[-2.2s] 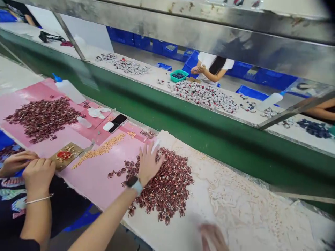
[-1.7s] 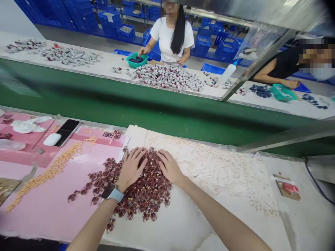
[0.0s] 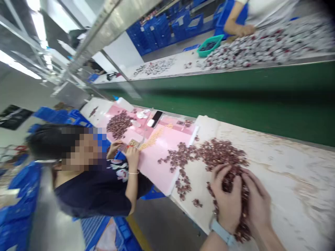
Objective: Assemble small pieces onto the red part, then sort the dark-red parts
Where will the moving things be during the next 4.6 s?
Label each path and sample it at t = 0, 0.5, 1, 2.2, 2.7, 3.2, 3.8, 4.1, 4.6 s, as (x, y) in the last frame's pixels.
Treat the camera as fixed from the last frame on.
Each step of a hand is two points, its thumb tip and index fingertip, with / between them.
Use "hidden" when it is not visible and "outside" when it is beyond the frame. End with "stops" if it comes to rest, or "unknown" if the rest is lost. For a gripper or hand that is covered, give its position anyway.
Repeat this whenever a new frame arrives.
bunch of dark-red parts: (236, 183) (246, 184) hidden hidden hidden hidden hidden hidden hidden
bunch of dark-red parts: (220, 153) (220, 153) (220, 153) (220, 153) (220, 153) (220, 153) (222, 174) (224, 184) (223, 180)
left hand: (234, 178)/(228, 168) (256, 176)/(248, 167) unknown
right hand: (241, 175)/(239, 172) (269, 176)/(259, 170) unknown

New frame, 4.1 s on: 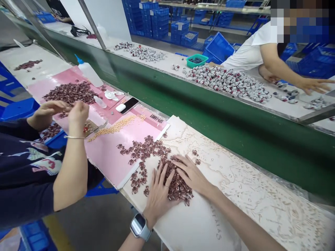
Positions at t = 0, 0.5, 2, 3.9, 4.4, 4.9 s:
bunch of dark-red parts: (175, 181) (176, 178) (192, 183) hidden hidden hidden
scattered dark-red parts: (142, 153) (141, 152) (168, 167) stops
left hand: (184, 200)/(175, 173) (167, 138)/(166, 133) (194, 179)/(188, 169) unknown
right hand: (179, 169)/(172, 162) (193, 157)/(189, 148) (201, 177)/(195, 169) unknown

